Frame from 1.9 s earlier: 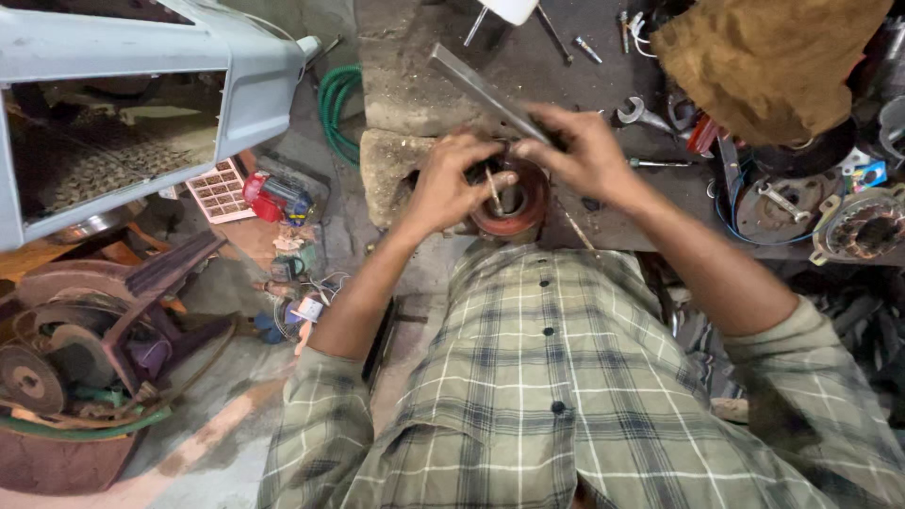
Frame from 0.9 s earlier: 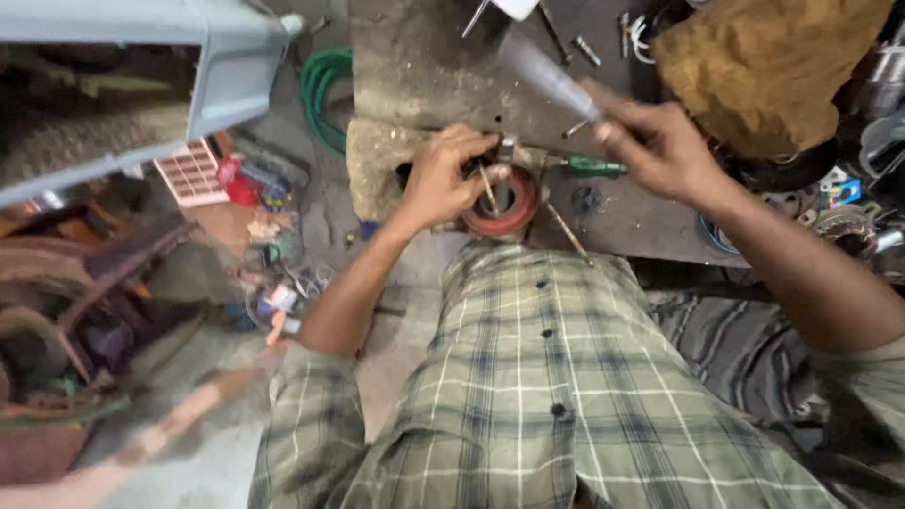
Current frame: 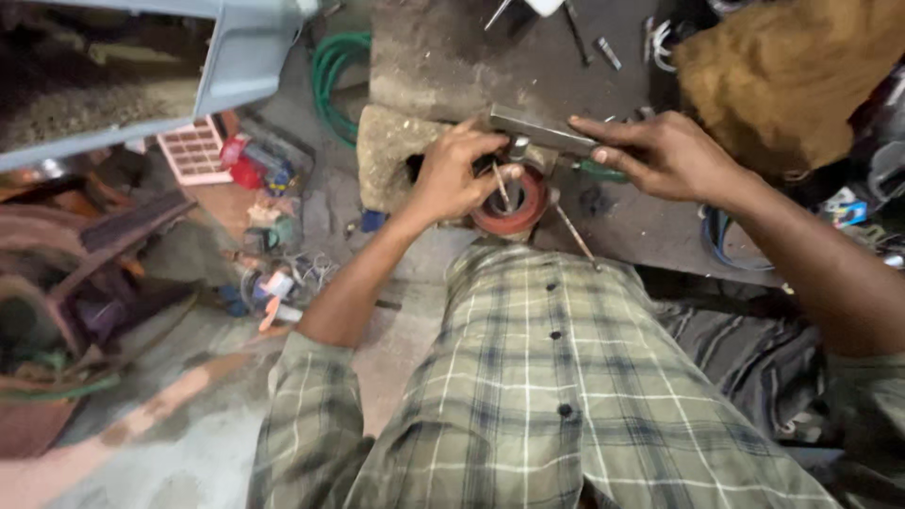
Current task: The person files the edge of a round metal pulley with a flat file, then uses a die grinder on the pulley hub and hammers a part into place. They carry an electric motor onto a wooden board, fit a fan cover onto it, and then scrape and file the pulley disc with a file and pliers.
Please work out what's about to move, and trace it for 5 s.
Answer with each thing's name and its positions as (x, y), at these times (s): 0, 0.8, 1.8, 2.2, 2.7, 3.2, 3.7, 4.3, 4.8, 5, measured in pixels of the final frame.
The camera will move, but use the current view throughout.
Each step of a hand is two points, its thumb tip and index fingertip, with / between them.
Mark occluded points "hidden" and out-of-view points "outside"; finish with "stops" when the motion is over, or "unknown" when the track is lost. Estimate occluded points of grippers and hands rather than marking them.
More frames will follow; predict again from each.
flat steel bar: (554, 136) (583, 68) (573, 77) (562, 107) (550, 139) (530, 119) (541, 164) (572, 149) (603, 106) (589, 110)
pump housing with round red disc: (509, 198) (509, 197) (508, 198) (508, 196) (510, 185) (510, 185) (499, 203) (518, 199) (522, 214) (524, 214)
short steel punch rod: (516, 151) (517, 152) (512, 154) (513, 149) (371, 170) (428, 206) (424, 229) (436, 189) (506, 176) (517, 180)
left hand: (519, 170)/(504, 137) (517, 177)/(502, 143) (518, 166)/(499, 140) (523, 167)/(503, 140) (379, 178)/(384, 155) (454, 206)/(435, 190) (446, 223)/(441, 207) (464, 179)/(437, 189) (515, 190)/(518, 166) (526, 197)/(508, 177)
right hand: (600, 153)/(579, 118) (605, 128)/(593, 81) (602, 147)/(590, 134) (603, 140)/(587, 99) (554, 190)/(562, 155) (534, 168)/(543, 142) (526, 217)/(541, 189) (554, 201)/(567, 169) (617, 162)/(619, 126) (613, 157)/(612, 99)

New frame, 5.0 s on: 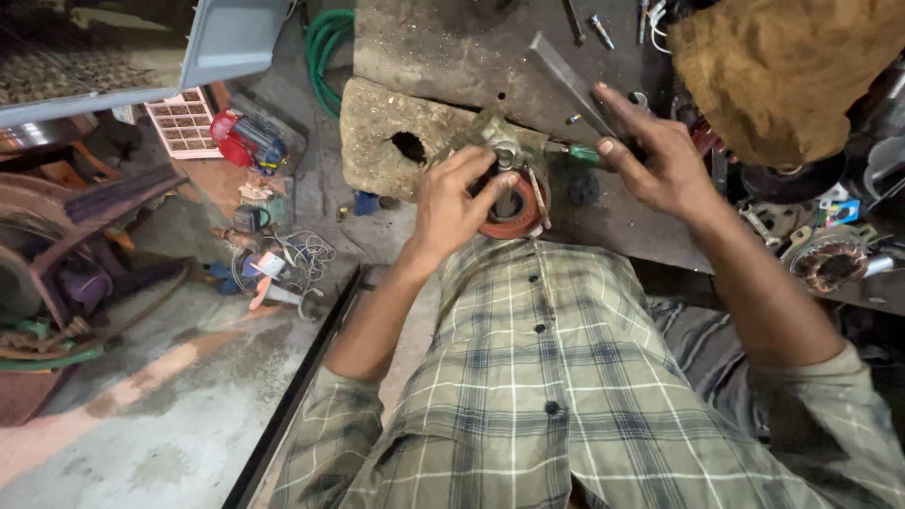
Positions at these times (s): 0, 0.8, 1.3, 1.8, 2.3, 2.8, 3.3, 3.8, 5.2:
flat steel bar: (580, 92) (560, 131) (555, 121) (540, 134) (536, 147) (525, 143) (527, 143) (520, 133) (496, 160)
short steel punch rod: (503, 163) (515, 164) (513, 164) (513, 164) (516, 170) (513, 168) (507, 170) (495, 174) (487, 195)
left hand: (512, 181)/(495, 159) (514, 177)/(511, 160) (515, 177)/(509, 157) (509, 183)/(503, 168) (511, 188)/(504, 167) (511, 187)/(502, 164) (507, 187)/(495, 165) (499, 185)/(485, 167) (486, 190)/(477, 179)
right hand: (602, 143)/(603, 81) (600, 158)/(577, 123) (601, 154)/(576, 117) (592, 161)/(569, 127) (595, 162)/(572, 129) (587, 150)/(558, 120) (588, 158)/(559, 136) (579, 139)/(547, 115) (553, 161)/(527, 140)

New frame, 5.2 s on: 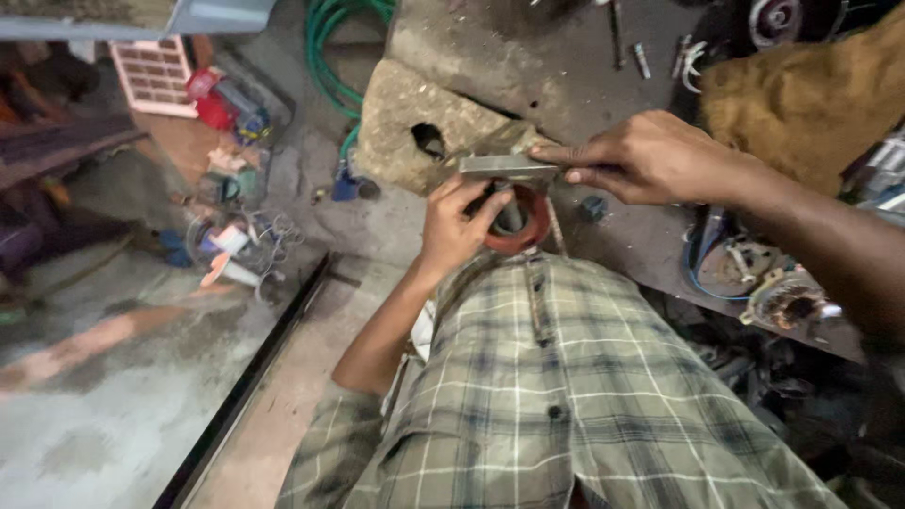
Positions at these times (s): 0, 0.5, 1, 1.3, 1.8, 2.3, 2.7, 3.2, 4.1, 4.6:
flat steel bar: (520, 167) (528, 139) (514, 120) (517, 122) (507, 155) (586, 94) (639, 164) stops
pump housing with round red disc: (516, 215) (517, 211) (516, 212) (517, 212) (515, 207) (509, 207) (507, 196) (501, 238) (505, 253) (492, 230)
short steel punch rod: (505, 201) (504, 194) (502, 199) (502, 204) (493, 207) (449, 202) (447, 209) (444, 214) (447, 239) (426, 187)
left hand: (505, 196)/(496, 183) (507, 196)/(495, 183) (501, 198)/(490, 184) (501, 198)/(485, 191) (490, 205)/(475, 205) (435, 193)/(438, 192) (466, 193)/(461, 199) (479, 226)/(466, 208) (476, 249)/(464, 236) (457, 196)/(446, 179)
right hand: (575, 177)/(551, 152) (576, 158)/(550, 131) (556, 156)/(528, 120) (572, 170)/(544, 145) (552, 176)/(526, 149) (603, 157)/(599, 105) (580, 196)/(582, 153) (555, 294)/(551, 285) (564, 316)/(555, 303) (546, 253)/(541, 243)

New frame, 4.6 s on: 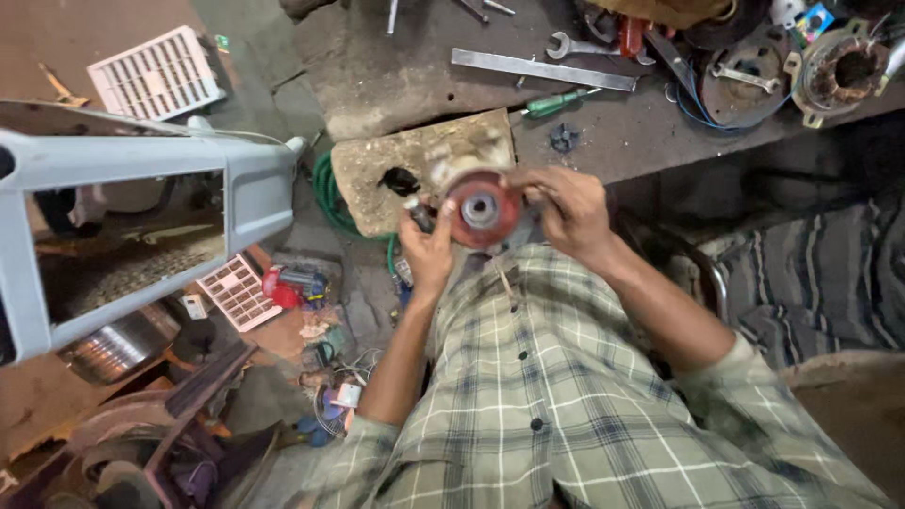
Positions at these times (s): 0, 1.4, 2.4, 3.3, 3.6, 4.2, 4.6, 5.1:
pump housing with round red disc: (479, 202) (430, 181) stops
short steel punch rod: (420, 215) outside hidden (586, 0) stops
brown cloth: (672, 9) outside outside stops
silver motor rotor with shaft: hidden outside outside (793, 31) (752, 71) (645, 156) (692, 175) (580, 223)
left hand: (447, 204)/(433, 199) outside outside (755, 119)/(708, 68) (742, 136)/(683, 89) (639, 193)/(585, 147) (647, 277)/(611, 172) (420, 147)/(391, 123)
right hand: (531, 185)/(516, 178) outside outside (882, 12)/outside (828, 24)/outside (733, 38)/(689, 36) (654, 235)/(628, 146) (595, 264)/(602, 193)

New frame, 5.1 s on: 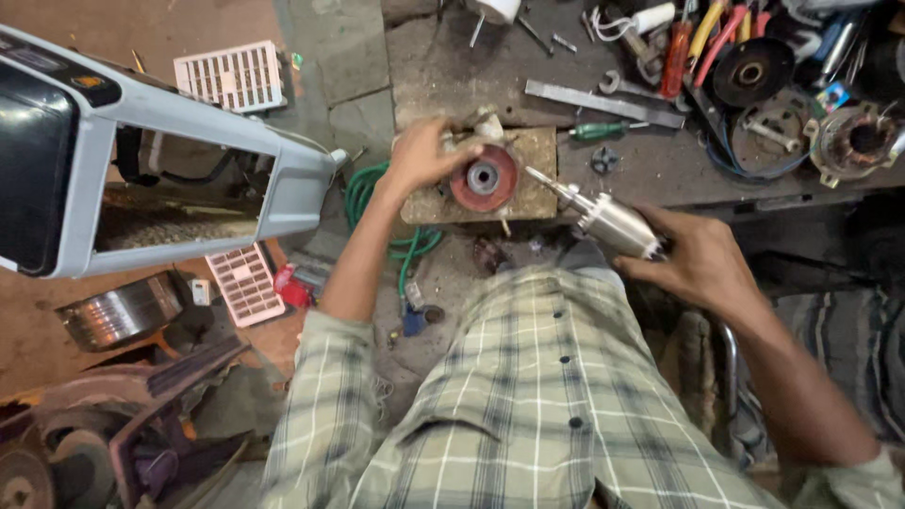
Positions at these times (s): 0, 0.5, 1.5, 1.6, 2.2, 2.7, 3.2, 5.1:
pump housing with round red disc: (481, 174) (482, 173) (508, 169) (509, 168) (512, 165) (510, 162) (508, 162) (480, 174)
silver motor rotor with shaft: (615, 225) (605, 213) (600, 204) (598, 205) (588, 201) (564, 186) (556, 178) (547, 160)
left hand: (474, 147)/(452, 124) (450, 135)/(433, 116) (502, 159)/(449, 148) (504, 159)/(450, 146) (512, 161)/(453, 142) (520, 160)/(469, 138) (515, 174)/(457, 142) (481, 162)/(420, 152)
right hand: (623, 271)/(636, 208) (616, 253)/(622, 193) (617, 241)/(613, 179) (614, 241)/(610, 179) (604, 236)/(600, 175) (582, 219)/(577, 169) (568, 218)/(567, 166) outside

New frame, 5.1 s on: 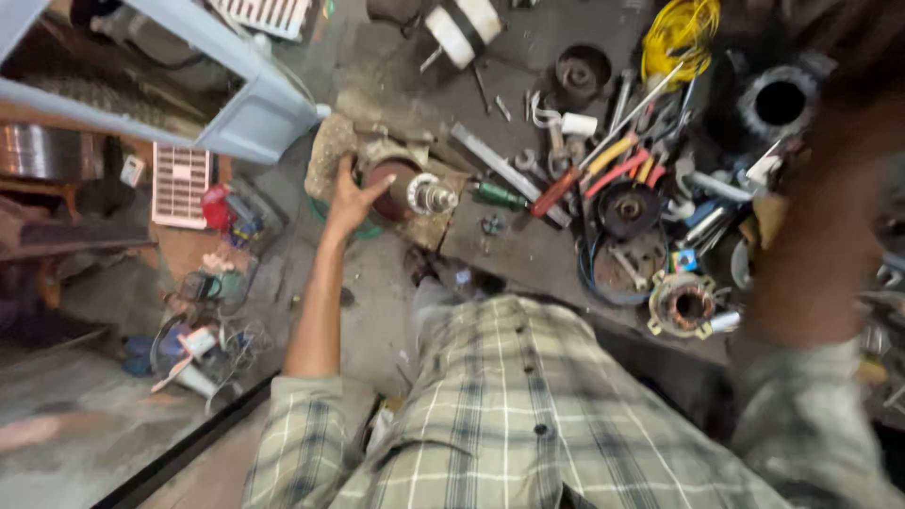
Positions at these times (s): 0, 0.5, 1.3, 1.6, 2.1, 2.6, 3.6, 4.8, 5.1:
large steel-headed hammer: hidden (611, 200) (535, 229) (621, 268) (635, 289) (681, 314) (554, 245) (559, 226) (508, 234)
left hand: (396, 174)/(353, 140) (397, 177)/(354, 146) (406, 183)/(361, 150) (404, 182)/(362, 147) (404, 184)/(361, 147) (401, 186)/(358, 152) (400, 189)/(355, 160) stops
right hand: outside (589, 226)/(566, 210) (558, 261)/(563, 254) (574, 289)/(574, 269) (575, 301)/(584, 290) (584, 306)/(584, 289) (559, 271)/(550, 237) (555, 267)/(559, 249) (536, 263)/(541, 248)

